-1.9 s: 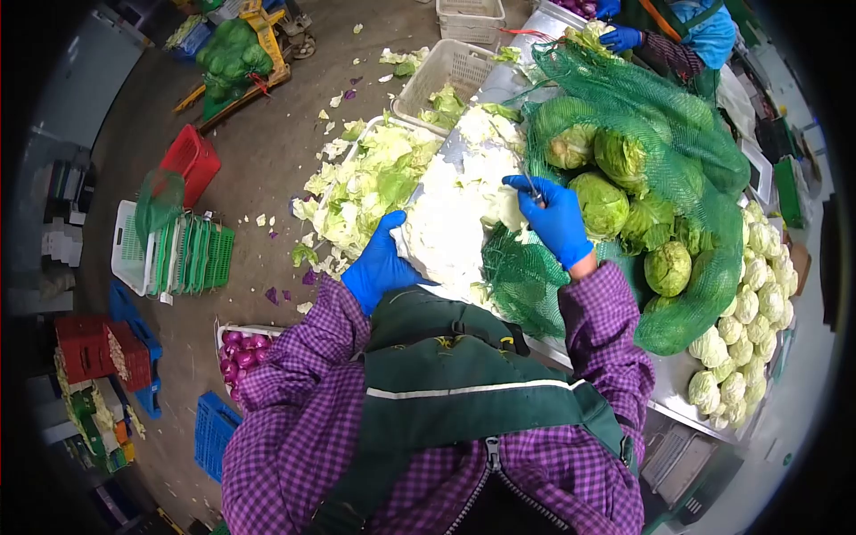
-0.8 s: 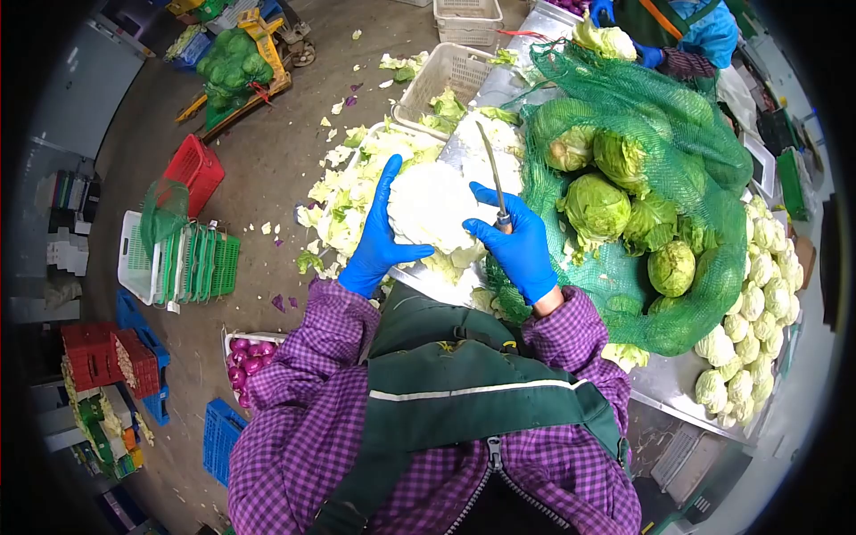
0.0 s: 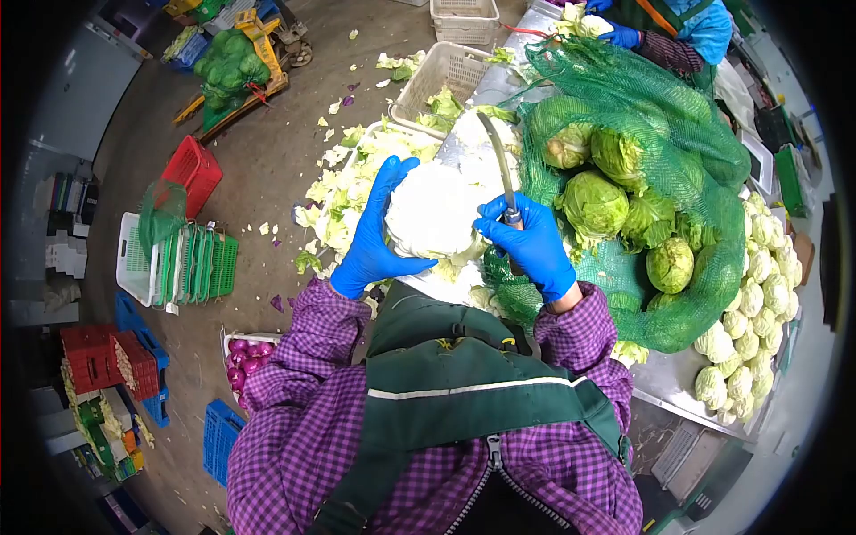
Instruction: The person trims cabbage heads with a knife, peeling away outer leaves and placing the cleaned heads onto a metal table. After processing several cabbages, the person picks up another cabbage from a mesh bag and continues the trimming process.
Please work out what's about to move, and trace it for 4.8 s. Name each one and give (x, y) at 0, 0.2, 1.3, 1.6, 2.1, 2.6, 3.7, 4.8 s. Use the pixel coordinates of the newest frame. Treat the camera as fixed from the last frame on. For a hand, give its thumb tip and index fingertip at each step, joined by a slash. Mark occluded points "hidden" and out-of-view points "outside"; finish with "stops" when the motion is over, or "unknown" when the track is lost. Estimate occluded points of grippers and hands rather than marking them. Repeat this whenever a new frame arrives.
pale white cabbage head: (432, 210) (420, 205) (415, 224) (415, 198) (417, 195) (415, 191) (392, 183) (439, 195)
curved knife with wooden handle: (508, 191) (521, 202) (474, 205) (466, 228) (458, 228) (466, 218) (534, 193) (492, 218)
left hand: (436, 263)/(394, 159) (410, 247)/(396, 164) (383, 234)/(401, 182) (430, 245)/(384, 163) (443, 233)/(386, 178) (443, 228)/(382, 178) (421, 219)/(341, 167) (448, 232)/(402, 159)
right hand: (478, 225)/(485, 219) (489, 234)/(492, 230) (496, 241)/(487, 211) (490, 259)/(482, 231) (474, 258)/(472, 231) (474, 250)/(477, 230) (505, 213)/(504, 211) (475, 241)/(481, 221)

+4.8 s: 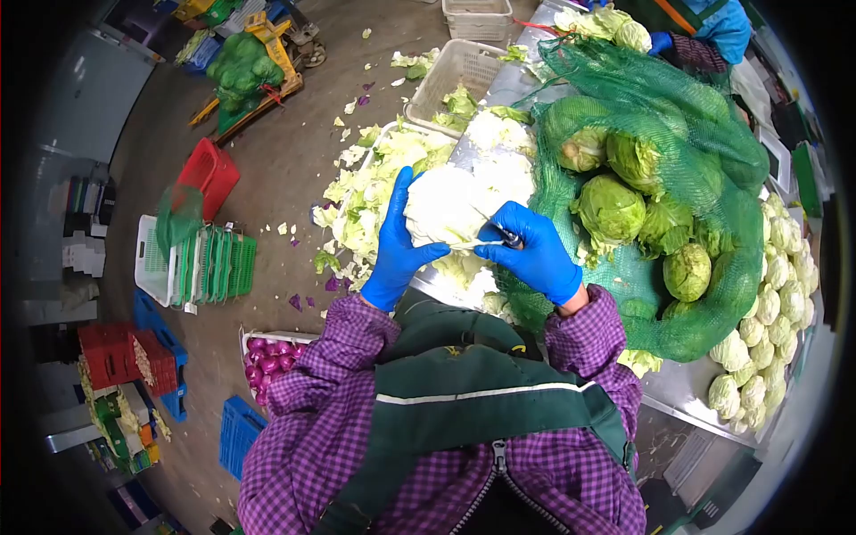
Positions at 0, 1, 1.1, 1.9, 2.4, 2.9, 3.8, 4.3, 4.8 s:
pale white cabbage head: (445, 207) (436, 201) (436, 198) (568, 228) (691, 395) (728, 434) (753, 441) (743, 423) hidden
curved knife with wooden handle: (500, 230) (524, 199) (550, 205) (585, 260) (680, 438) (687, 488) (735, 449) hidden hidden
left hand: (454, 247)/(409, 170) (406, 203)/(417, 178) (398, 202)/(415, 179) (534, 251)/(541, 179) (675, 409)/(693, 364) (733, 416)/(728, 431) (740, 405)/(735, 389) (717, 410)/(716, 393) (642, 401)/(641, 381)
right hand: (483, 255)/(489, 234) (486, 212)/(489, 194) (508, 211)/(510, 193) (595, 256)/(581, 243) (683, 428)/(684, 410) (692, 477)/(701, 471) (751, 445)/(745, 443) (746, 432)/(743, 435) (718, 369)/(735, 351)

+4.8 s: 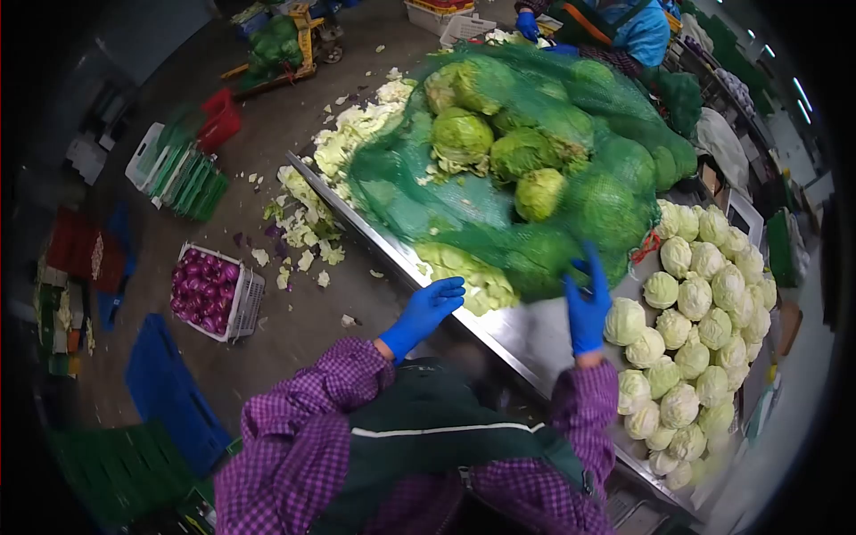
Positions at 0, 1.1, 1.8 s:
curved knife with wooden handle: hidden (468, 163) (385, 126)
large green leafy cabbage: (461, 138) (441, 134) (332, 143)
left hand: (461, 302)/(463, 281) (439, 123)/(433, 117) (292, 122)/(317, 120)
right hand: (575, 281)/(594, 251) (451, 152)/(467, 156) (371, 139)/(378, 131)

